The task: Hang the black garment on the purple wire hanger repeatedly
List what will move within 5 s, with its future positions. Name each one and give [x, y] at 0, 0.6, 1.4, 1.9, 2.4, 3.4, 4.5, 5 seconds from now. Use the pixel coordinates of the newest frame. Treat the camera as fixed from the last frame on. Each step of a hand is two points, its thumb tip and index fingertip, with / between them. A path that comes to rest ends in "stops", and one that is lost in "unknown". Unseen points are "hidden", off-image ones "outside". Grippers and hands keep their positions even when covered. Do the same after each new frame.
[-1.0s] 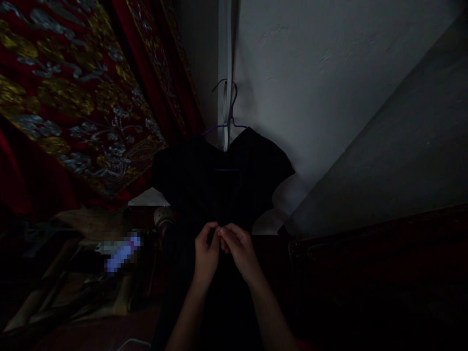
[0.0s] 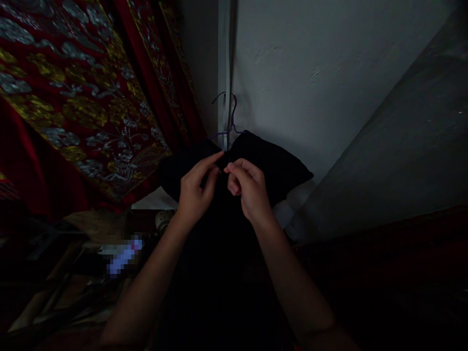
black garment: [225, 239] [209, 250] [220, 282] [228, 278] [230, 268] [221, 254] [235, 244] [234, 238]
purple wire hanger: [230, 137] [230, 137] [230, 137] [230, 137] [230, 137] [245, 142] [230, 141] [228, 138]
right hand: [229, 162]/[229, 174] [218, 217]/[220, 227] [209, 244]/[213, 224] unknown

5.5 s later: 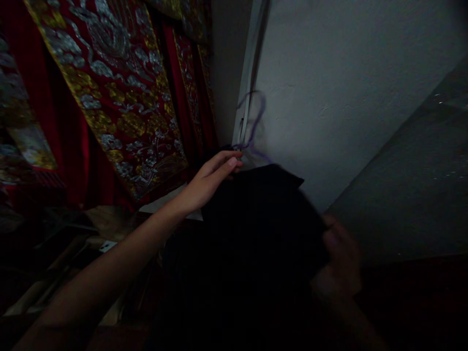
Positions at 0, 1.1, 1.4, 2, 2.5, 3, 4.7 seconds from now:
black garment: [245, 253] [225, 235] [226, 249] [228, 248] [225, 249] [225, 250] [211, 254]
purple wire hanger: [247, 156] [244, 143] [239, 162] stops
left hand: [233, 153]/[240, 153] [230, 215]/[230, 189] [224, 223]/[225, 227] [226, 253]/[224, 235] [225, 255]/[223, 243] [227, 257]/[226, 246] [162, 195]/[164, 200]
right hand: [322, 218]/[302, 212] [314, 165]/[305, 167] [299, 182]/[295, 182] [229, 251]/[232, 252] [231, 252]/[230, 254] [231, 254]/[232, 263] [228, 223]/[228, 236]

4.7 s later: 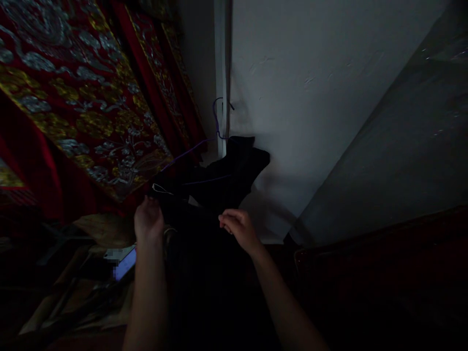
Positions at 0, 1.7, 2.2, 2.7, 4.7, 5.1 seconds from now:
black garment: [211, 249] [229, 271] [217, 254] [215, 253] [234, 243] [232, 249]
purple wire hanger: [218, 154] [218, 154] [218, 154] [225, 155] [222, 149] [179, 160]
left hand: [153, 198]/[156, 203] [233, 244]/[235, 239] [188, 222]/[192, 222] [176, 213]/[182, 212] [180, 162]/[182, 160] [186, 157]/[186, 160]
right hand: [222, 216]/[225, 228] [262, 206]/[262, 213] [255, 162]/[249, 163] [255, 172]/[265, 183] unknown

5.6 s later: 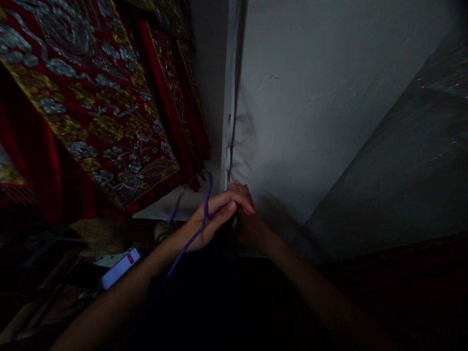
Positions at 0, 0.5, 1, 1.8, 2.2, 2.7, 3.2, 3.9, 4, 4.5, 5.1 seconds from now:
black garment: [219, 288] [222, 239] [216, 248] [213, 249] [217, 249] [220, 249] [221, 252] [221, 255] [220, 259] [212, 254] [217, 285]
purple wire hanger: [197, 222] [253, 156] [232, 156] stops
left hand: [236, 201]/[253, 212] [179, 196]/[199, 204] [200, 213]/[196, 206] [192, 232]/[181, 227] [223, 256]/[222, 242] [229, 248]/[232, 252] [225, 228]/[229, 218] [214, 182]/[215, 184] [202, 174]/[203, 176] [172, 208]/[174, 212] [198, 222]/[201, 224]
right hand: [222, 225]/[227, 190] [273, 194]/[287, 158] [257, 200]/[268, 162] [226, 247]/[232, 263] [224, 244]/[227, 260] [233, 213]/[235, 226] [232, 176]/[232, 188] [224, 192]/[225, 203] [223, 204]/[223, 214] [227, 238]/[228, 253] [236, 244]/[239, 260]

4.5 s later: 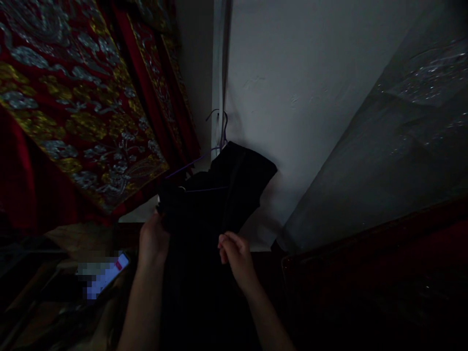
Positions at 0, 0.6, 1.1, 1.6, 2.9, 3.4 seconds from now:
black garment: [205, 249] [211, 277] [217, 292] [220, 280] [210, 268] [202, 251]
purple wire hanger: [216, 158] [216, 158] [216, 158] [216, 158] [242, 160] [239, 161]
left hand: [162, 207]/[165, 210] [190, 219]/[193, 221] [220, 226]/[223, 231] [219, 251]/[220, 246] [169, 223]/[168, 223] [195, 182]/[200, 170]
right hand: [219, 232]/[220, 247] [228, 238]/[231, 252] [221, 242]/[218, 229] [249, 204]/[239, 207] [243, 192]/[250, 194] [236, 197]/[241, 197]

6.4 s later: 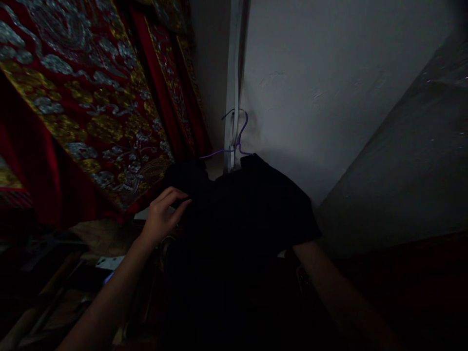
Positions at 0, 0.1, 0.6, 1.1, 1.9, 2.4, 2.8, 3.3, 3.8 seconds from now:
black garment: [230, 249] [227, 250] [241, 253] [213, 302] [213, 269] [228, 254] [235, 256] [228, 256] [231, 254]
purple wire hanger: hidden [236, 159] [242, 147] [204, 198] [191, 194] [214, 176] [232, 161] stops
left hand: [189, 202]/[189, 202] [191, 202]/[190, 201] [210, 187]/[211, 183] [210, 205]/[226, 202] [178, 187]/[180, 184] [218, 226]/[227, 207] [232, 237]/[234, 236] [235, 250]/[231, 243] [229, 250]/[230, 248]

